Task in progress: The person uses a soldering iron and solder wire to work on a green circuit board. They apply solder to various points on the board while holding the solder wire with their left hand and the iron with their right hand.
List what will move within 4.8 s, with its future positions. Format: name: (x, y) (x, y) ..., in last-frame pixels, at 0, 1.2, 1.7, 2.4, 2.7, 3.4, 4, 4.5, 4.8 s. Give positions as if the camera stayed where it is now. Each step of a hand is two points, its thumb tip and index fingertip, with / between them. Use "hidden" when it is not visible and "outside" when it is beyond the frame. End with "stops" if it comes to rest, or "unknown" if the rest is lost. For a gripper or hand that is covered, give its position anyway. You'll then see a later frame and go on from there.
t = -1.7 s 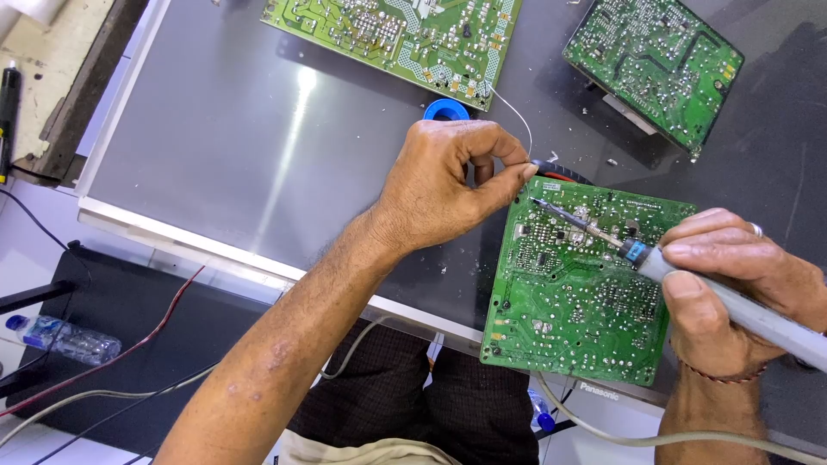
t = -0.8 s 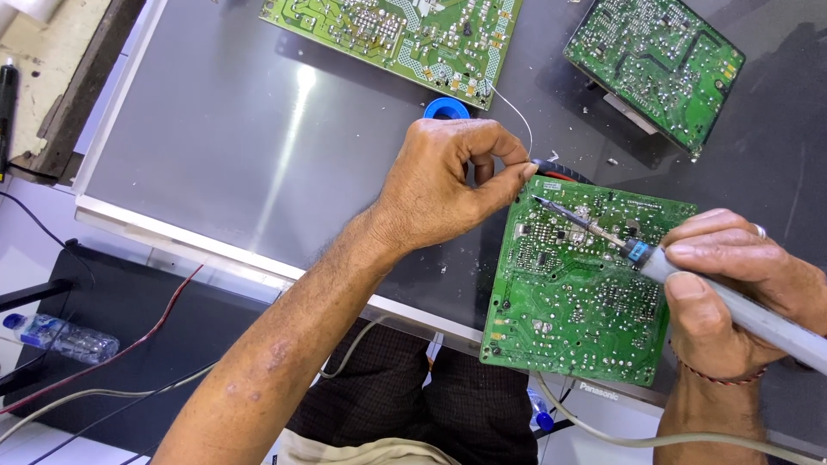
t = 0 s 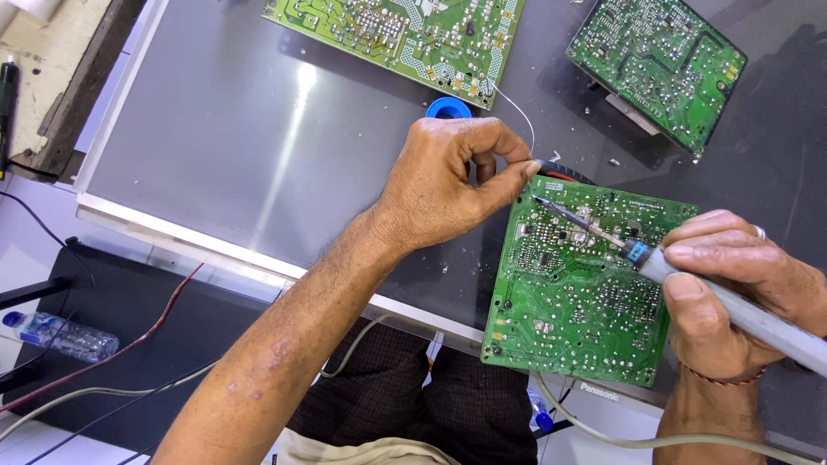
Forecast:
grey-handled soldering iron: (656, 265) (700, 265) (684, 267) stops
left hand: (537, 167)/(523, 175) (551, 179)/(541, 176) (555, 177)/(544, 177) (554, 178)/(538, 181) (554, 179)/(539, 182) (555, 181)/(542, 182) (555, 182)/(543, 182) (549, 172)/(535, 178) (550, 175)/(536, 178)
right hand: (675, 271)/(686, 258) (723, 277)/(739, 262) (703, 270)/(710, 261) (700, 263)/(707, 256) (696, 264)/(708, 255) (699, 264)/(706, 257) (698, 265)/(702, 257) (700, 266)/(707, 256) (701, 269)/(709, 255)

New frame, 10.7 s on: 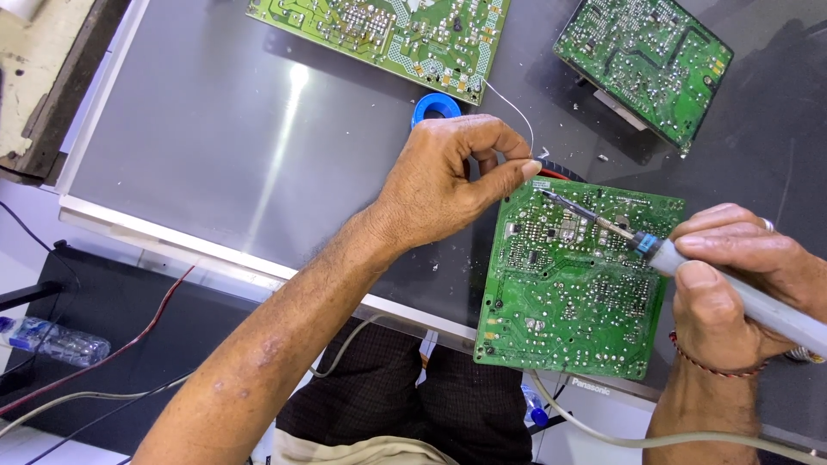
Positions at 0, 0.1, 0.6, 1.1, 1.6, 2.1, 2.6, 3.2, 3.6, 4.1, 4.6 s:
grey-handled soldering iron: (668, 257) (668, 257) (668, 259) (718, 252) (705, 250) (699, 250) (682, 250) stops
thin silver solder wire: (530, 127) (530, 126) (529, 125) (525, 121) (518, 98) (562, 106) (563, 114) (558, 116) (558, 122) stops
left hand: (534, 168)/(524, 173) (535, 166)/(523, 172) (535, 166)/(523, 172) (535, 161)/(525, 166) (529, 146)/(526, 140) (568, 137)/(519, 161) (573, 155)/(544, 171) (568, 157)/(547, 170) (568, 164)/(548, 176) stops
right hand: (686, 255)/(695, 250) (692, 258)/(698, 250) (690, 264)/(696, 254) (746, 270)/(749, 249) (737, 258)/(742, 246) (727, 264)/(731, 247) (714, 256)/(719, 245) (703, 254)/(708, 244) stops

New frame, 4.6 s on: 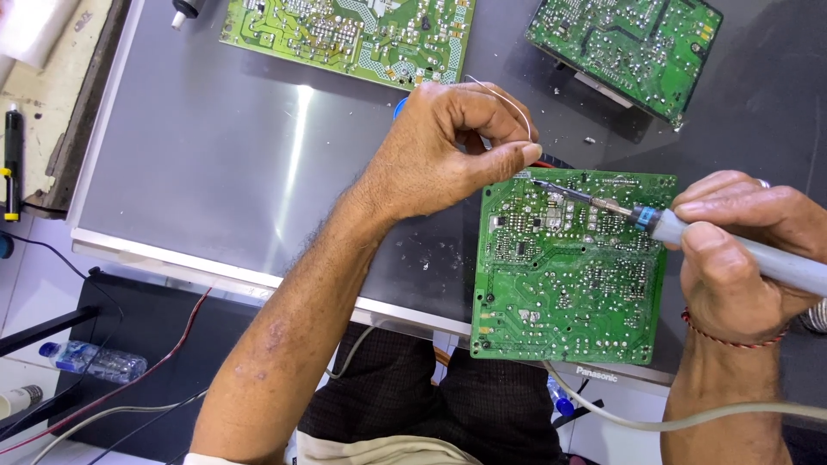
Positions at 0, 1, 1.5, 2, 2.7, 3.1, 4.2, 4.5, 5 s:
grey-handled soldering iron: (668, 227) (693, 229) (689, 227) (691, 227) (692, 229) (721, 226) outside outside outside
thin silver solder wire: (522, 112) (521, 102) (523, 105) (524, 104) (524, 106) (524, 106) (492, 94) (474, 102) (472, 112)
left hand: (539, 151)/(524, 165) (539, 141)/(515, 156) (540, 144)/(518, 159) (538, 144)/(517, 158) (539, 144)/(513, 160) (541, 144)/(514, 160) (503, 104)/(498, 107) (488, 123)/(480, 133) (486, 127)/(483, 128)
right hand: (700, 229)/(705, 218) (722, 234)/(728, 217) (719, 228)/(722, 217) (718, 231)/(723, 217) (716, 233)/(723, 218) (751, 240)/(759, 221) outside outside outside

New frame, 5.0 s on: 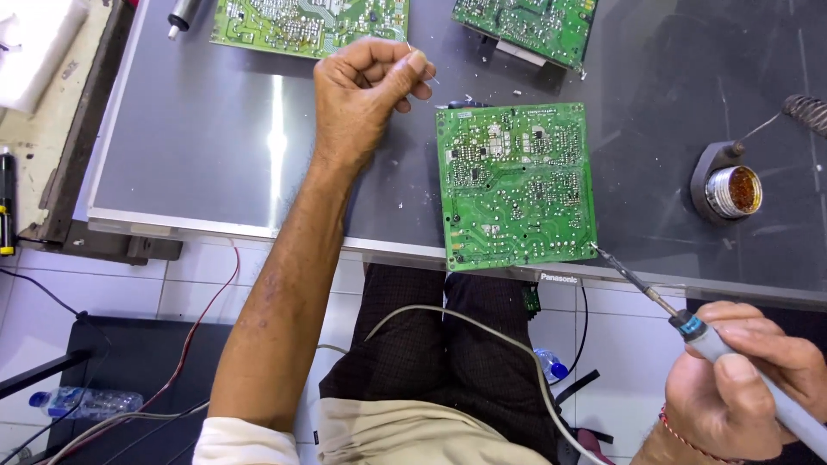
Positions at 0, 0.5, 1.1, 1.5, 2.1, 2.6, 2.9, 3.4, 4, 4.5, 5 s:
grey-handled soldering iron: (707, 342) (703, 318) (681, 308) (674, 309) (659, 283) (660, 290) (660, 292) (641, 294) (625, 302) (614, 310) (589, 299)
thin silver solder wire: (411, 48) (415, 49) (421, 53) (408, 73) (371, 120) (387, 118) (389, 140) (402, 175) (407, 178) (385, 171) (387, 182)
blue solder spool: hidden hidden hidden hidden (374, 89) (376, 91) (380, 92) (387, 123) (390, 134) stops
left hand: (423, 58)/(421, 61) (428, 73)/(422, 33) (432, 88)/(417, 23) (427, 97)/(422, 87) (402, 159)/(391, 150) (387, 148)/(401, 129) (410, 173)/(406, 156) (453, 205)/(439, 197) (459, 209)/(446, 202) (442, 191)/(425, 195) (433, 202)/(419, 200)
right hand: (727, 366)/(732, 344) (723, 336)/(720, 317) (700, 323)/(699, 303) (697, 322)/(693, 307) (685, 298)/(681, 282) (686, 302)/(681, 288) (683, 305)/(678, 291) (654, 313)/(663, 291) (636, 314)/(646, 296) (626, 330)/(632, 300) (602, 312)/(603, 287)

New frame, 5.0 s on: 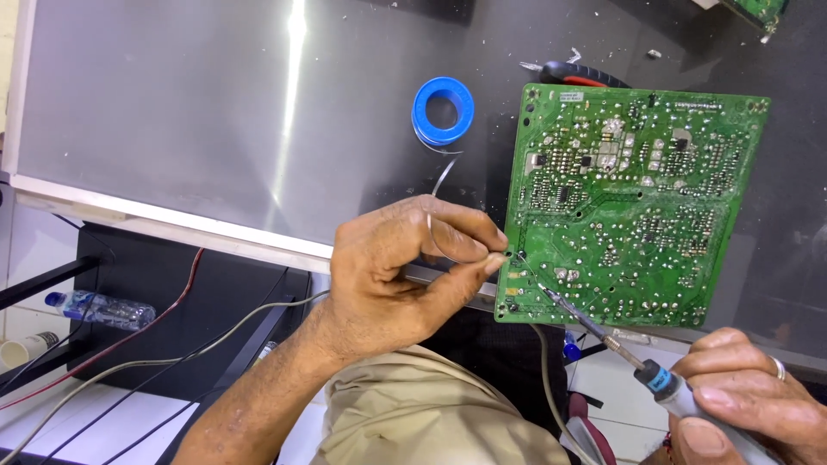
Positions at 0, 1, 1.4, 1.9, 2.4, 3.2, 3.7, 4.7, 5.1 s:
grey-handled soldering iron: (677, 397) (657, 388) (654, 385) (652, 383) (652, 382) (652, 384) (651, 387) (652, 391) (655, 392)
thin silver solder wire: (429, 217) (475, 213) (478, 215) (476, 216) (476, 218) (475, 217) (477, 218) stops
left hand: (497, 261)/(477, 262) (490, 253)/(484, 270) (489, 253)/(486, 273) (485, 253)/(483, 273) stops
right hand: (691, 419)/(705, 391) (668, 403)/(681, 383) (663, 400)/(677, 377) (660, 396)/(675, 373) (669, 391)/(676, 371) (667, 392)/(679, 377) (659, 397)/(676, 380) (656, 401)/(673, 380) (657, 402)/(680, 384)

